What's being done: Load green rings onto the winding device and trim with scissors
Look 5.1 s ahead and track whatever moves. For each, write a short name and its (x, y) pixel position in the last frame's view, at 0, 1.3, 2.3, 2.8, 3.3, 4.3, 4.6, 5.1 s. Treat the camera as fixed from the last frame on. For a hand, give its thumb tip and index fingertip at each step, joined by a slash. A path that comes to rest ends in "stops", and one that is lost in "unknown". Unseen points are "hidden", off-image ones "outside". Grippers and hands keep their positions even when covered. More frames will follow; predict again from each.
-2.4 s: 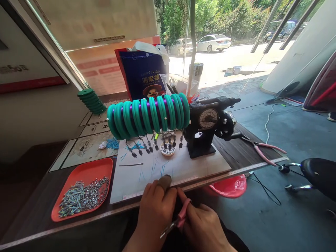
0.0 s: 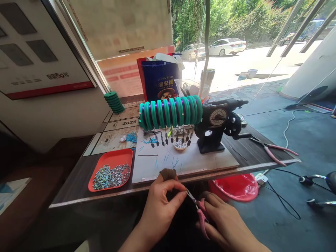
pink-handled scissors: (199, 209) (219, 212) (210, 199) (231, 209) (198, 210) (194, 207) stops
left hand: (185, 191)/(187, 192) (207, 212)/(216, 200) (197, 201)/(203, 204) (182, 178)/(185, 179) (183, 175)/(186, 176) (180, 177)/(183, 175) (178, 176)/(181, 176) (178, 176)/(180, 176)
right hand: (201, 215)/(201, 217) (208, 223)/(219, 229) (203, 203)/(210, 214) (206, 201)/(199, 184) (193, 195)/(187, 191) (195, 194)/(193, 202) (194, 193)/(191, 195) (195, 194)/(191, 197)

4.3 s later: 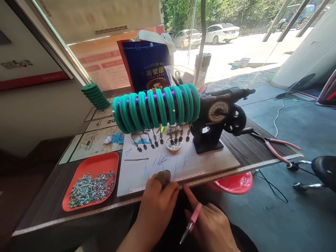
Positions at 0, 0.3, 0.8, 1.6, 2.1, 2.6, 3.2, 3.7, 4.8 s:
pink-handled scissors: (192, 223) (192, 223) (192, 223) (197, 224) (195, 217) (188, 210) (181, 203) (185, 218) (214, 217)
left hand: (174, 187)/(177, 184) (171, 187)/(175, 185) (171, 186)/(173, 185) (184, 213)/(185, 215) (180, 205)/(179, 208) (182, 208)/(188, 203) (169, 193)/(179, 195) (177, 204)/(189, 208) (190, 210)/(192, 213)
right hand: (191, 208)/(190, 215) (191, 208)/(187, 206) (192, 208)/(187, 209) (191, 241)/(198, 237) (179, 223)/(175, 218) unknown

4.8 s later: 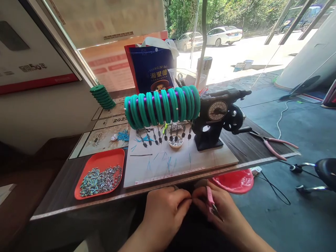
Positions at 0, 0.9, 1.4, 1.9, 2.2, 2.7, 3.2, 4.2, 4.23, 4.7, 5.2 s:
pink-handled scissors: (212, 205) (193, 215) (192, 215) (193, 214) (193, 214) (193, 211) (194, 213) (178, 201) (177, 201) (218, 223) (227, 221)
left hand: (190, 199)/(192, 202) (178, 179)/(180, 182) (179, 176)/(181, 180) (179, 178)/(178, 180) (176, 178)/(175, 180) (174, 179)/(175, 181) (181, 197)/(182, 201) (183, 193)/(180, 199) (182, 193)/(180, 199) (197, 224)/(202, 216) (197, 214)/(202, 207)
right hand: (195, 199)/(193, 204) (192, 195)/(188, 200) (193, 195)/(192, 204) (193, 194)/(193, 203) (193, 194)/(191, 198) (193, 195)/(188, 184) (190, 228)/(198, 228) (166, 199)/(164, 197) (165, 198)/(162, 194) (197, 217)/(199, 227) (200, 207)/(205, 220)

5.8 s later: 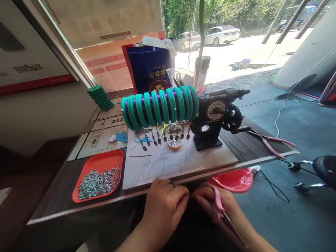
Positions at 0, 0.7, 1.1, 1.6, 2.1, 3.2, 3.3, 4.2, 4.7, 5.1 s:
pink-handled scissors: (223, 214) (197, 222) (194, 220) (195, 220) (195, 221) (208, 228) (198, 224) (196, 217) (169, 208) (145, 216)
left hand: (186, 193)/(188, 196) (178, 178)/(181, 181) (179, 177)/(182, 180) (180, 177)/(183, 179) (174, 179)/(177, 179) (175, 183)/(178, 184) (178, 188)/(181, 188) (183, 201)/(185, 204) (172, 185)/(169, 187) (166, 179)/(163, 178)
right hand: (197, 197)/(194, 202) (190, 198)/(184, 177) (191, 196)/(185, 176) (192, 196)/(186, 176) (191, 196)/(186, 178) (186, 214)/(189, 201) (184, 227)/(195, 221) (190, 227)/(203, 237) (156, 218)/(151, 208) (126, 227)/(125, 231)

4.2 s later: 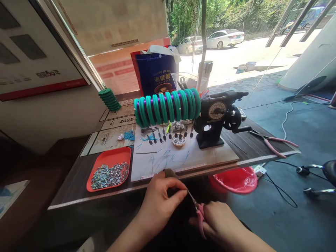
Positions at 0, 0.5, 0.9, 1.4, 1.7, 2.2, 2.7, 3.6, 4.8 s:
pink-handled scissors: (198, 209) (173, 199) (151, 203) (176, 201) (172, 201) (174, 203) (223, 193) (232, 205) (197, 207)
left hand: (186, 190)/(188, 193) (176, 173)/(174, 176) (171, 168)/(168, 168) (151, 160)/(154, 157) (135, 175)/(136, 175) (157, 174)/(158, 175) (197, 197)/(200, 198) (182, 173)/(183, 176) (178, 172)/(179, 176)
right hand: (193, 217)/(204, 227) (161, 207)/(156, 199) (135, 210)/(134, 215) (159, 209)/(157, 207) (157, 216)/(154, 207) (155, 218)/(157, 221) (200, 201)/(201, 202) (200, 184)/(196, 174) (196, 188)/(189, 169)

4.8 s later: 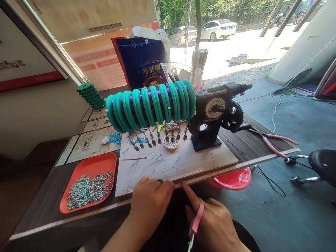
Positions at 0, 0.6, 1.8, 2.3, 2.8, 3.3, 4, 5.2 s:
pink-handled scissors: (194, 230) (201, 227) (185, 219) (159, 221) (139, 224) (206, 242) (240, 225) (214, 205)
left hand: (171, 184)/(172, 187) (173, 193)/(177, 195) (174, 201)/(172, 204) (154, 181)/(151, 183) (146, 174)/(146, 175) (165, 183)/(172, 171) (214, 219)/(215, 221) (188, 202)/(189, 197)
right hand: (192, 202)/(183, 180) (186, 227)/(193, 224) (168, 232)/(164, 224) (144, 231)/(140, 222) (117, 235)/(125, 242) outside (213, 222)/(214, 226) (192, 203)/(192, 210)

